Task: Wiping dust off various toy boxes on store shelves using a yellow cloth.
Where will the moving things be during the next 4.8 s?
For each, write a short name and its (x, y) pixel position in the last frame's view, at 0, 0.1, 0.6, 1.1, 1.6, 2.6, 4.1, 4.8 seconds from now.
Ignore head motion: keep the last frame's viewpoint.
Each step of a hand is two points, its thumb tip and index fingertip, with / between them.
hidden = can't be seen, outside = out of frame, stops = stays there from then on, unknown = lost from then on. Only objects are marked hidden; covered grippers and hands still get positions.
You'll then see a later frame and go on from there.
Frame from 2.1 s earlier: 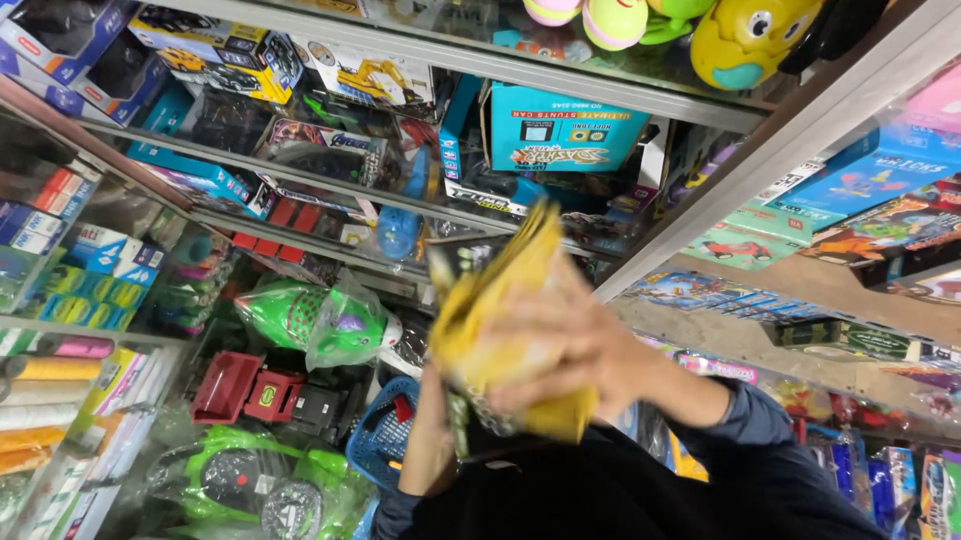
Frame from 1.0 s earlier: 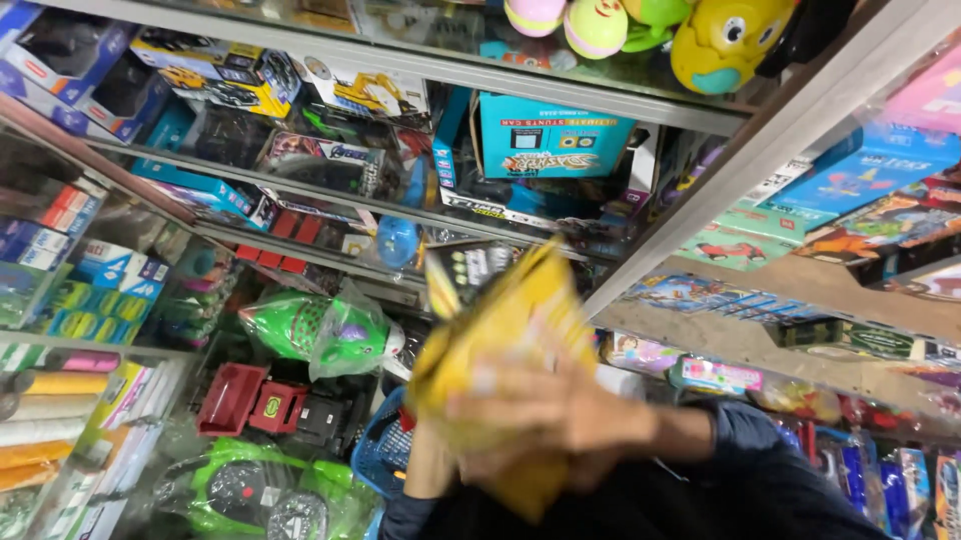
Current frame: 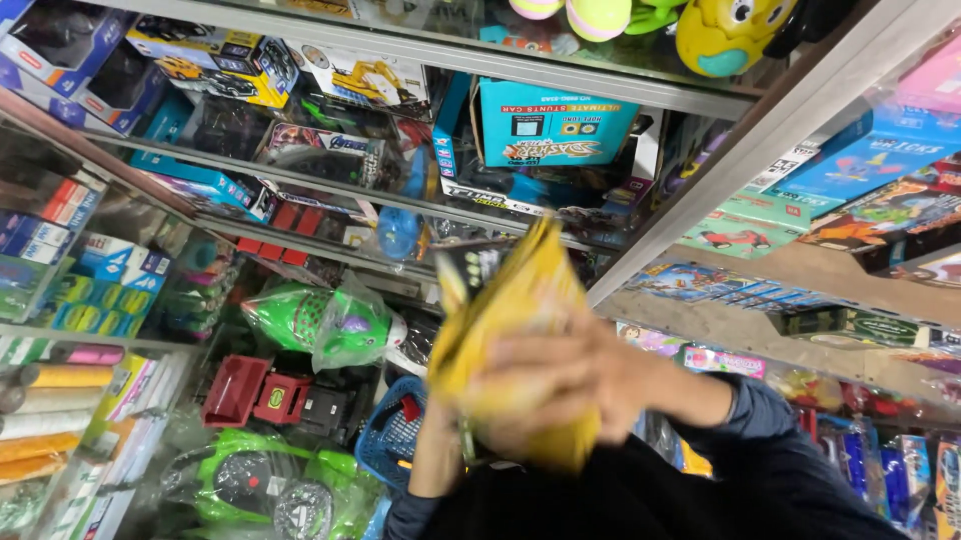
yellow cloth: (515, 342) (538, 270) (509, 363) (531, 339) (522, 297) (525, 320) (549, 314) (587, 316)
black toy tank box: (488, 345) (511, 371) (486, 328) (480, 342) (497, 360) (478, 337) (434, 288) (467, 354)
left hand: (458, 347)/(489, 328) (463, 349)/(492, 330) (451, 345)/(480, 327) (421, 347)/(465, 328) (437, 352)/(481, 337) (429, 340)/(472, 322) (419, 344)/(437, 309) (487, 371)/(489, 361)
right hand: (571, 437)/(521, 429) (556, 372)/(507, 359) (551, 455)/(488, 439) (544, 424)/(500, 411) (546, 393)/(504, 374) (549, 420)/(501, 413) (555, 380)/(539, 357) (634, 318)/(562, 261)

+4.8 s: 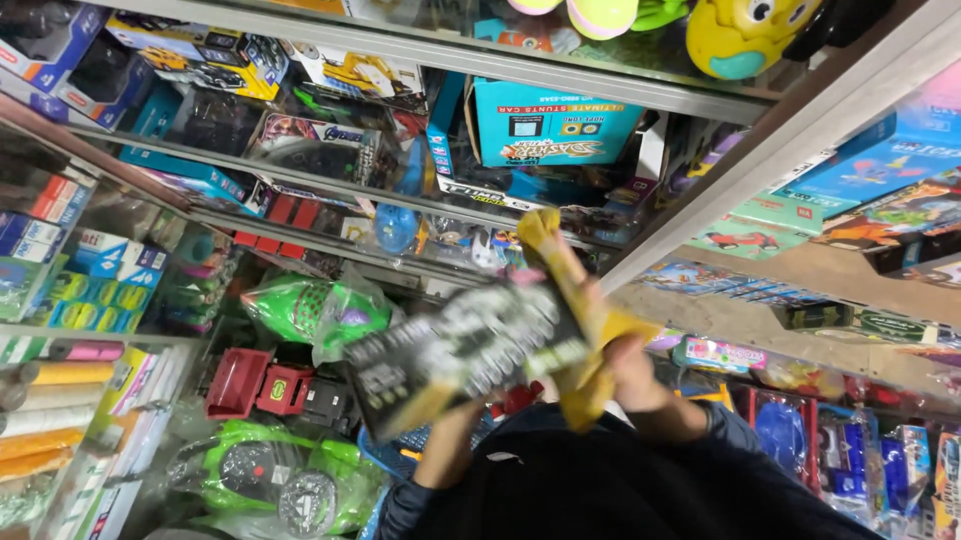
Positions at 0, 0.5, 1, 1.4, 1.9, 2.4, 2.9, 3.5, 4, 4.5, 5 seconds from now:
yellow cloth: (586, 322) (583, 318) (593, 291) (596, 318) (572, 274) (607, 267) (566, 295) (572, 299) (610, 283) (594, 328) (591, 286)
black toy tank box: (466, 353) (468, 360) (486, 371) (471, 363) (479, 376) (498, 374) (469, 365) (469, 368) (497, 383) (466, 372) (479, 383)
left hand: (485, 370)/(487, 359) (485, 351)/(480, 328) (465, 360)/(460, 336) (454, 367)/(449, 342) (451, 367)/(444, 341) (450, 366)/(441, 339) (448, 362)/(438, 333) (445, 360)/(434, 331) (447, 356)/(434, 326) stops
right hand: (634, 327)/(560, 264) (635, 319)/(588, 265) (650, 318)/(584, 263) (659, 326)/(587, 269) (636, 299)/(573, 239) (672, 302)/(602, 211) (623, 305)/(558, 235) (629, 314)/(566, 250) (671, 318)/(599, 231) (662, 329)/(578, 267) (649, 317)/(591, 251)

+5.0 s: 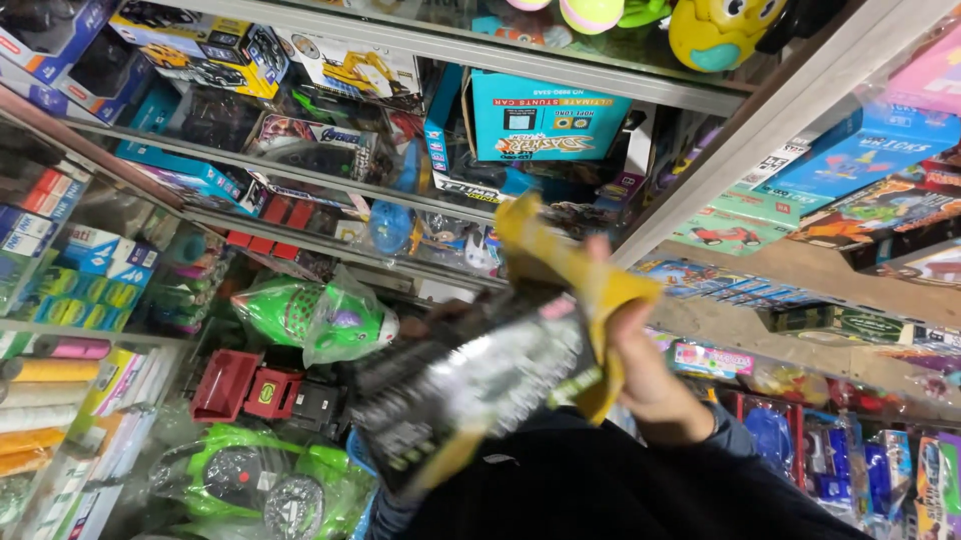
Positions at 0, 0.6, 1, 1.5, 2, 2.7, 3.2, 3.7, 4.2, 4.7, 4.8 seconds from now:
yellow cloth: (583, 285) (601, 288) (583, 319) (598, 281) (592, 312) (590, 279) (549, 321) (536, 273) (525, 321) (584, 275) (554, 303)
black toy tank box: (473, 387) (497, 404) (468, 390) (506, 418) (478, 382) (506, 392) (465, 319) (498, 360) (466, 330) (533, 383) (502, 354)
left hand: (440, 359)/(425, 327) (439, 356)/(421, 323) (438, 354)/(419, 320) (439, 354)/(419, 319) (443, 351)/(420, 316) (480, 323)/(444, 279) (445, 358)/(438, 318) (470, 357)/(465, 304) (465, 353)/(459, 294) (502, 373)/(472, 296) (488, 363)/(463, 304)
right hand: (637, 313)/(582, 253) (665, 322)/(613, 248) (645, 338)/(586, 276) (664, 316)/(600, 250) (654, 323)/(601, 265) (651, 306)/(602, 240) (600, 377)/(544, 316) (564, 353)/(531, 247) (557, 396)/(525, 315) (595, 323)/(573, 240) (563, 356)/(550, 267)

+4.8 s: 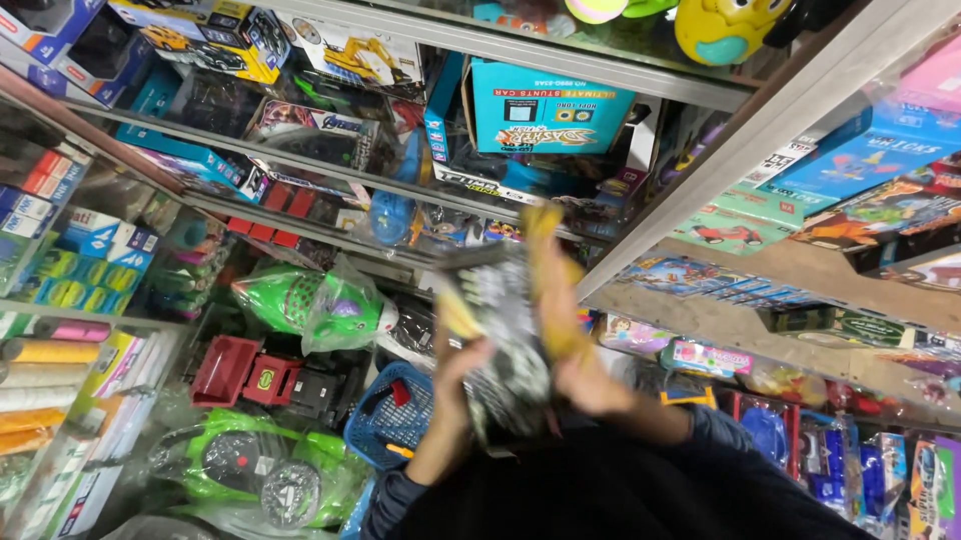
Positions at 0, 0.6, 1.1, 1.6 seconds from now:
yellow cloth: (551, 293) (556, 277) (529, 304) (531, 305)
black toy tank box: (499, 345) (506, 362) (478, 353) (474, 344)
left hand: (484, 353)/(461, 295) (482, 350)/(465, 289) (455, 346)/(452, 287) (470, 352)/(451, 284)
right hand: (559, 346)/(548, 257) (543, 336)/(546, 246) (547, 373)/(521, 277) (562, 371)/(521, 295)

